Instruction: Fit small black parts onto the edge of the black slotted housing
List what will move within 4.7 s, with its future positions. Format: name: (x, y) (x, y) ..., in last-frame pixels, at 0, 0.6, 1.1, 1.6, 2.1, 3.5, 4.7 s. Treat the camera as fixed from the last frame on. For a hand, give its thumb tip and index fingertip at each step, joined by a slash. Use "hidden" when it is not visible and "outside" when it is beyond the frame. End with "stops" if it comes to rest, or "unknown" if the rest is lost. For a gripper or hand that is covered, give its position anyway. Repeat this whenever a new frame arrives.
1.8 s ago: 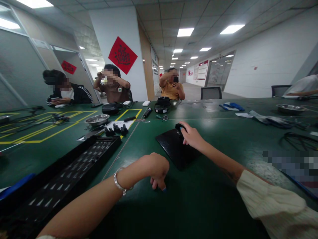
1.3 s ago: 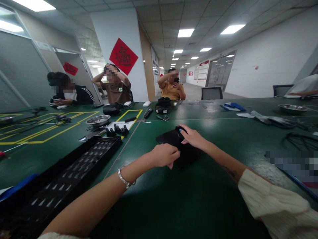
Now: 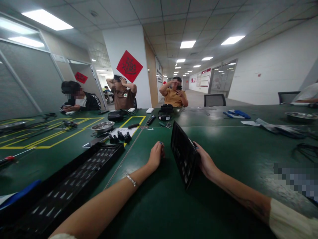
left hand: (163, 143)/(163, 148) (174, 152)/(173, 158) (173, 151)/(173, 157) (173, 149)/(172, 160) (173, 150)/(173, 159) stops

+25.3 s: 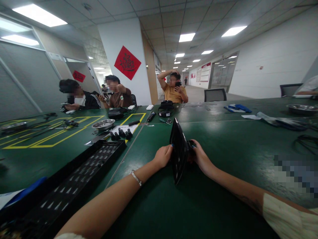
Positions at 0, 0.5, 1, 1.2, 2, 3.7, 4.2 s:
black stand base with short post: (180, 150) (181, 150) (180, 150) (180, 150) (181, 150) (176, 148) (174, 155)
right hand: (192, 146)/(190, 140) (192, 146)/(190, 140) (192, 146)/(190, 140) (192, 146)/(190, 141) (192, 146)/(190, 140) (182, 144)/(189, 132) (181, 149)/(186, 133)

